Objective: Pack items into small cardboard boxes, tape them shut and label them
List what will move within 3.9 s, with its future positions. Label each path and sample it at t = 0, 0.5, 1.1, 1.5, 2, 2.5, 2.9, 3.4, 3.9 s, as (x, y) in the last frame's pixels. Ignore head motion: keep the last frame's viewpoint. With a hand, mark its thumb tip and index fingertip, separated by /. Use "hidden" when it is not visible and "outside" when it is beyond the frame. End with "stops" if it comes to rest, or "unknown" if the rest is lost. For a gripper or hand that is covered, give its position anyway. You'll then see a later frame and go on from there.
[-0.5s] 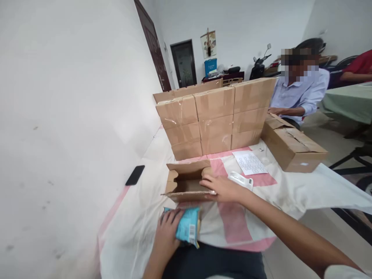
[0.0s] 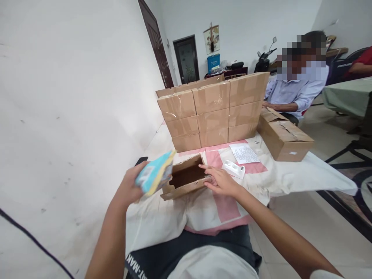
small cardboard box: (186, 178) (186, 181) (182, 182) (191, 192) (192, 190) stops
blue snack packet: (156, 173) (195, 179) (186, 197) (186, 197) hidden hidden hidden hidden hidden
left hand: (155, 183)/(151, 169) (192, 181)/(194, 173) (176, 196)/(177, 194) (180, 200)/(185, 196) (173, 186)/(181, 170) (191, 195)/(187, 182) stops
right hand: (206, 183)/(204, 176) (210, 186)/(209, 179) (208, 178)/(202, 178) (218, 184)/(202, 179) (213, 181)/(214, 166) (238, 160)/(240, 167) (232, 165)/(239, 169) (233, 164)/(242, 168) (238, 166)/(249, 169)

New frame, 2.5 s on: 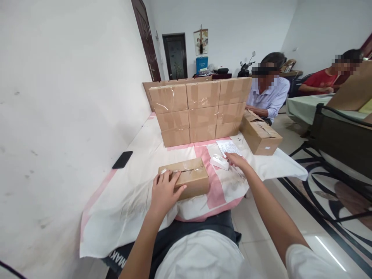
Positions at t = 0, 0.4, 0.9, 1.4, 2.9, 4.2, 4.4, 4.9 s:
strip of clear tape: hidden hidden hidden hidden hidden hidden (225, 162) (204, 157)
right hand: (225, 153)/(226, 160) (220, 158)/(225, 161) (221, 157)/(229, 160) (225, 158)/(234, 161) (227, 159)/(232, 163) (231, 160)/(235, 166) (229, 161)/(229, 165) (219, 151)/(209, 165)

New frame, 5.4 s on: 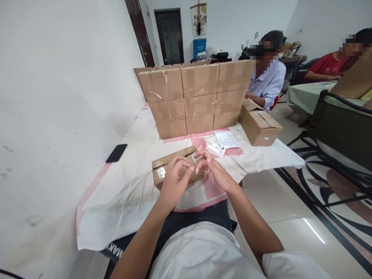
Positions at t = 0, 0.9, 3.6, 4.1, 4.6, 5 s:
small cardboard box: (176, 168) (180, 171) (174, 172) (171, 170) (169, 154) (167, 141)
white sheet of labels: (227, 139) (227, 139) (227, 139) (227, 139) (224, 138) (221, 127)
strip of clear tape: (194, 161) (190, 154) hidden hidden hidden hidden
left hand: (193, 167)/(192, 171) (191, 148)/(191, 154) unknown
right hand: (206, 158)/(195, 173) (195, 152)/(188, 150) (196, 155)/(190, 148) (198, 152)/(195, 144) (224, 144)/(233, 140) (224, 134)/(226, 130)

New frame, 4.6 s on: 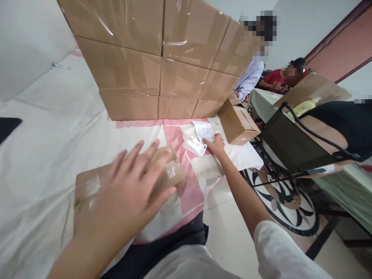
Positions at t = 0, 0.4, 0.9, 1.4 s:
small cardboard box: (128, 158) (125, 134) (121, 111) (121, 111)
white sheet of labels: (204, 132) (203, 117) (107, 56) (126, 59)
right hand: (204, 139)/(214, 136) (208, 129)/(210, 124) (152, 83)/(137, 69) (134, 62)/(141, 56)

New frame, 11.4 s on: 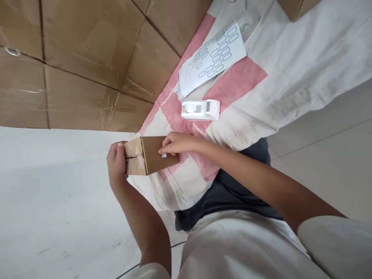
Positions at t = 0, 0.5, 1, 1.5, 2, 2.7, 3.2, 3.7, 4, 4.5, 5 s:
small cardboard box: (148, 155) (150, 160) (148, 157) (151, 152) (147, 152) (140, 157) (251, 100) outside outside outside outside
closed cardboard box with white label: (299, 8) (299, 8) (299, 8) (299, 8) (299, 8) (299, 8) (299, 8) (299, 8) outside outside hidden
left hand: (121, 146)/(127, 145) (121, 144)/(129, 144) (121, 144)/(130, 145) (123, 142)/(132, 142) (122, 142)/(131, 143) (119, 145)/(126, 145) (132, 157)/(134, 155) unknown
right hand: (159, 153)/(169, 156) (161, 156)/(165, 156) (158, 156)/(166, 154) (153, 156)/(172, 150) (159, 151)/(174, 144) (157, 173)/(147, 129) unknown

